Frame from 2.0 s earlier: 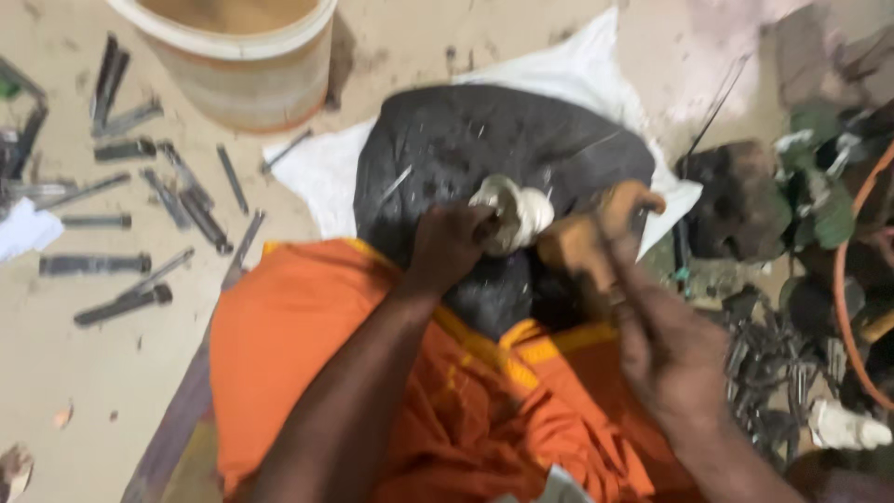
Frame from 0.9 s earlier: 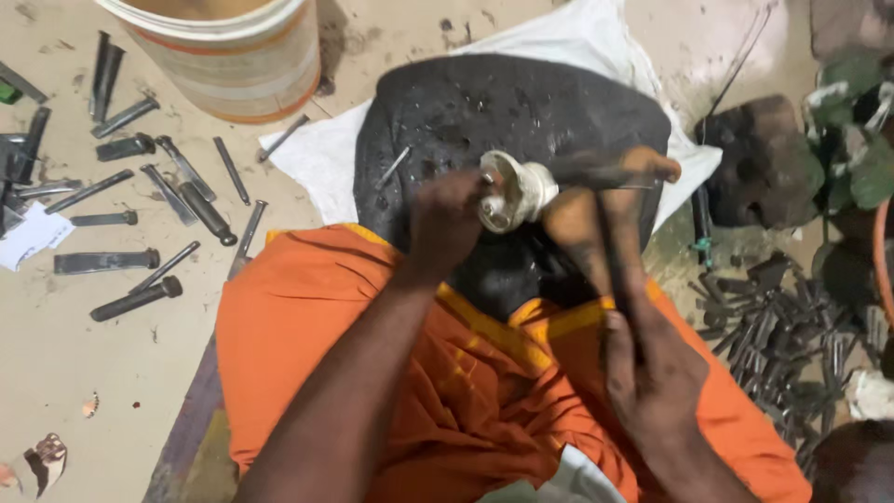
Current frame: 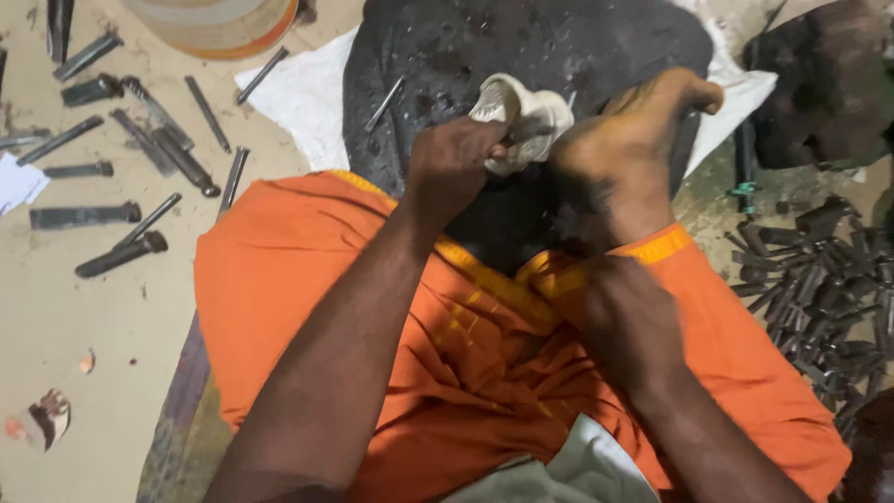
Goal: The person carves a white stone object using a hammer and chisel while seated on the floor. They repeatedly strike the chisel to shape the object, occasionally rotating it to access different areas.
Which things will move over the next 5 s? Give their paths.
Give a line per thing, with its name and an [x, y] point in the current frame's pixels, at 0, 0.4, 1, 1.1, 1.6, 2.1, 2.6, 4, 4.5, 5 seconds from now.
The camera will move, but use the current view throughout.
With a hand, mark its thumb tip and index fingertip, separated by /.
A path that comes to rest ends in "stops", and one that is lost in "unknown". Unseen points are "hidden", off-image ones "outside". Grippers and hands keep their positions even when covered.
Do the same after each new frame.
dark-handled hammer: [562, 196] [571, 162] [625, 169] [663, 120] [656, 166] [671, 155] [626, 148] [562, 146] [547, 291] [556, 286]
slim dark steel chisel: [503, 141] [507, 135] [502, 125] [502, 125] [510, 140] [511, 136] [510, 130] [512, 130] [353, 95] [353, 115]
left hand: [493, 140]/[507, 132] [504, 146]/[505, 134] [501, 138]/[505, 122] [504, 135]/[505, 122] [500, 145]/[510, 135] [505, 145]/[513, 134] [503, 143]/[505, 137] [518, 135]/[507, 137] [351, 109]/[357, 106] [345, 140]/[346, 140]
right hand: [614, 283]/[610, 268] [621, 266]/[629, 246] [637, 250]/[646, 199] [677, 248]/[706, 191] [638, 274]/[641, 222] [642, 262]/[644, 212] [636, 258]/[631, 209] [617, 241]/[614, 180] [580, 333]/[570, 300] [507, 193]/[538, 60]

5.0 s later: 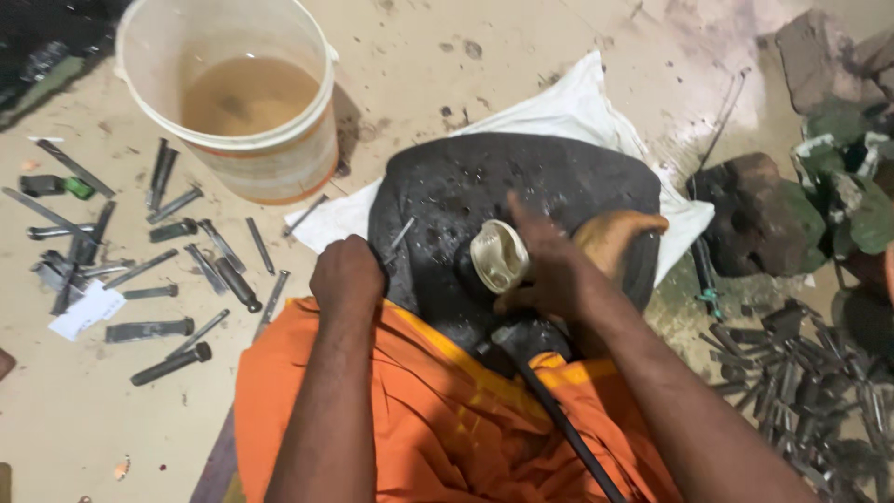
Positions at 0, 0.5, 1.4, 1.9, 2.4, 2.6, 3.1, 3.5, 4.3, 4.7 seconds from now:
white hollow carved ornament: [503, 256] [612, 387] outside outside outside outside outside outside outside outside
slim dark steel chisel: [374, 247] [377, 272] stops
left hand: [361, 258]/[362, 258] [537, 417]/[547, 380] outside/[562, 455] outside/[488, 444] outside/[535, 483] outside outside outside/[501, 472] outside/[504, 434] outside/[508, 437]
right hand: [501, 303]/[520, 200] [679, 393]/[603, 286] [630, 275]/[619, 204] [613, 414]/[598, 322] [621, 502]/[605, 397] outside/[599, 401] [600, 495]/[588, 396] [599, 494]/[586, 396] [603, 498]/[591, 403] outside/[611, 446]

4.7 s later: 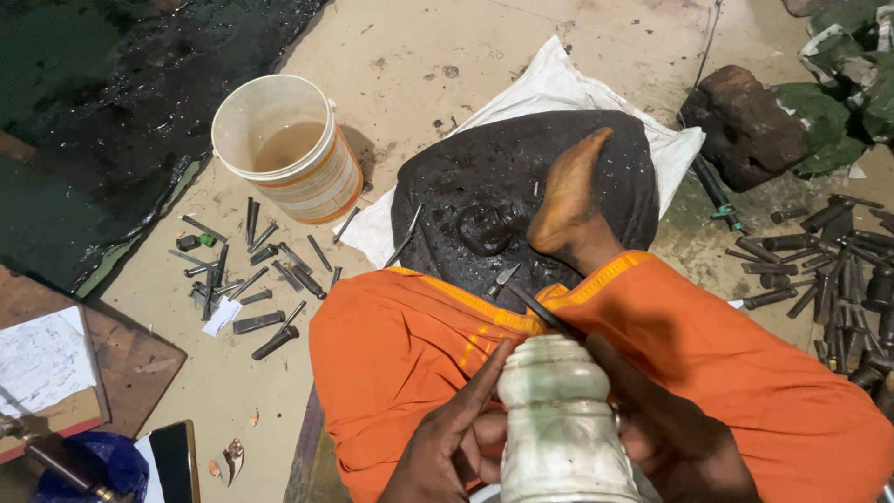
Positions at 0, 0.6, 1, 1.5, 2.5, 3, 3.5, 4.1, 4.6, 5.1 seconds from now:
white hollow carved ornament: [562, 423] [550, 419] [530, 410] [549, 358] [548, 213] [513, 240] [498, 242] [489, 240] [482, 245] [483, 253]
left hand: [518, 485]/[505, 346] [525, 465]/[502, 347] [499, 423]/[507, 361] [528, 369]/[548, 348] [450, 244]/[448, 238] [479, 257]/[477, 235] [488, 244]/[477, 234] [481, 239]/[469, 231] [480, 250]/[463, 236] [443, 206]/[442, 189]
right hand: [624, 423]/[610, 349] [619, 442]/[603, 370] [594, 388]/[582, 321] [519, 210]/[542, 140] [544, 253]/[534, 187] [532, 273]/[505, 219] [507, 274]/[487, 214] [511, 274]/[505, 208] [507, 281]/[502, 216] [503, 289]/[497, 230]

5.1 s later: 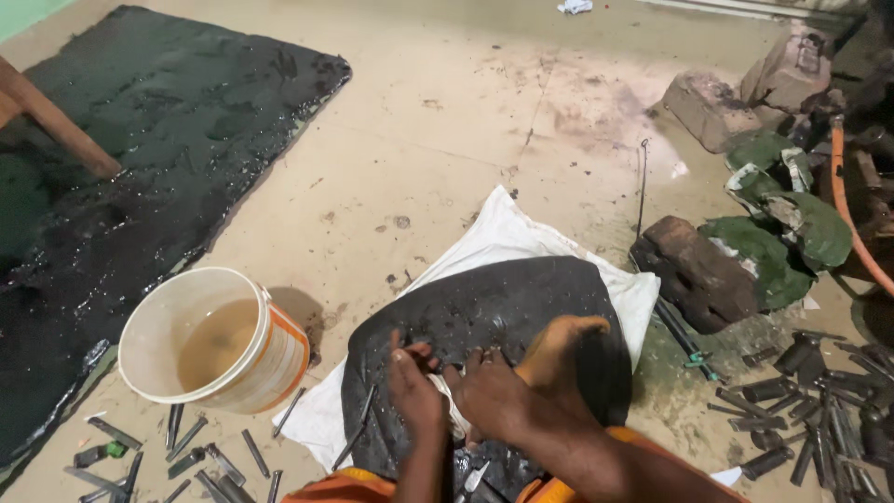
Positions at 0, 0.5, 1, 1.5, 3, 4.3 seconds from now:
white hollow carved ornament: [450, 405] [448, 406] [440, 408] [441, 386] stops
left hand: [402, 356]/[400, 334] [409, 374]/[408, 352] [390, 378]/[374, 357] [419, 389]/[415, 365] [429, 391]/[435, 376] [432, 387]/[439, 375]
right hand: [475, 447]/[462, 376] [471, 451]/[453, 382] [464, 452]/[450, 384] [456, 426]/[442, 377] [453, 413]/[456, 395] [472, 423]/[464, 403]

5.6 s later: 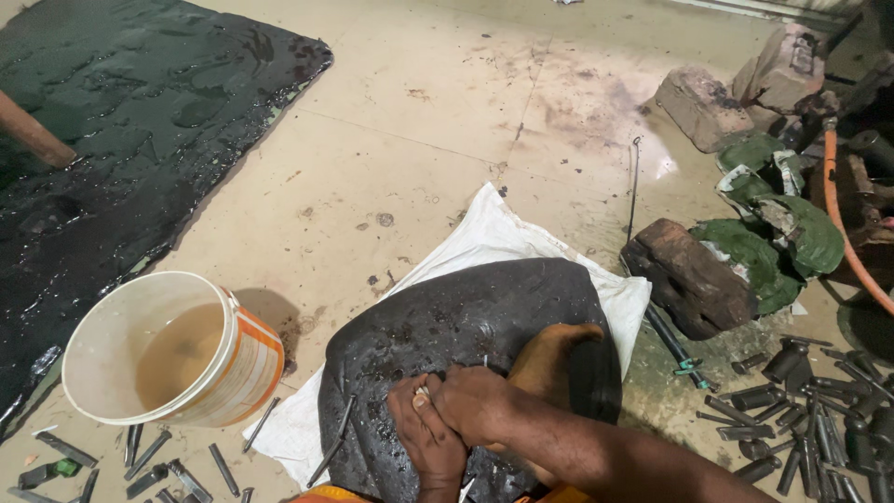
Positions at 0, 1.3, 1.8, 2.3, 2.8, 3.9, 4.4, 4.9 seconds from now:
white hollow carved ornament: [422, 397] [443, 400] stops
dark-handled hammer: hidden [529, 471] [545, 469] [550, 462] [553, 499] [541, 419] [520, 403] [528, 401]
shiny round-headed steel punch: hidden [188, 466] [188, 466] [188, 466] hidden [415, 386] [433, 400] [432, 404]
small thin metal rod: [345, 416] [345, 416] [345, 416] [348, 424] [344, 439] stops
left hand: [416, 392]/[426, 378] [165, 468]/[166, 445] [353, 410]/[342, 393] [352, 375]/[358, 373] [218, 413]/[202, 423] [423, 384]/[418, 374] [418, 396]/[430, 395] [423, 401]/[431, 396]
right hand: [465, 425]/[450, 390] [539, 359]/[541, 328] [542, 349]/[545, 321] [541, 345]/[542, 320] outside/[558, 487] outside/[571, 462] outside/[542, 456] [547, 470]/[538, 433]

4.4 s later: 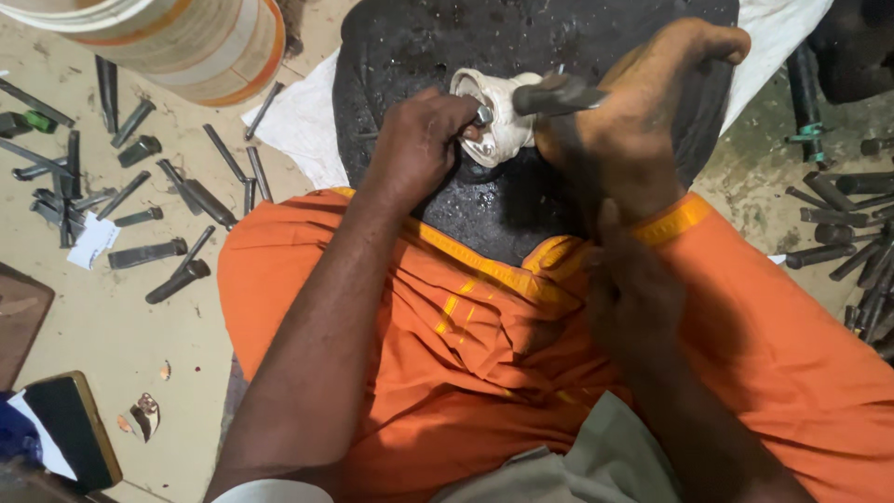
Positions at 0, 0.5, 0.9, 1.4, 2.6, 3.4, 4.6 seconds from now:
dark-handled hammer: [576, 154] [589, 150] [545, 171] [646, 157] [563, 147] [675, 146] [656, 153]
shiny round-headed steel punch: [482, 116] [481, 119] [481, 121] [488, 117] [488, 118] [462, 98] [479, 119]
left hand: [456, 120]/[472, 119] [463, 125]/[475, 118] [459, 127]/[476, 121] [465, 123]/[483, 116] [483, 124]/[481, 130] [462, 103]/[464, 94] [459, 127]/[480, 116]
right hand: [597, 254]/[602, 202] [601, 218]/[605, 177] [600, 210]/[604, 168] [609, 191]/[612, 147] [619, 236]/[626, 182] [642, 238]/[676, 176] [604, 219]/[609, 169]

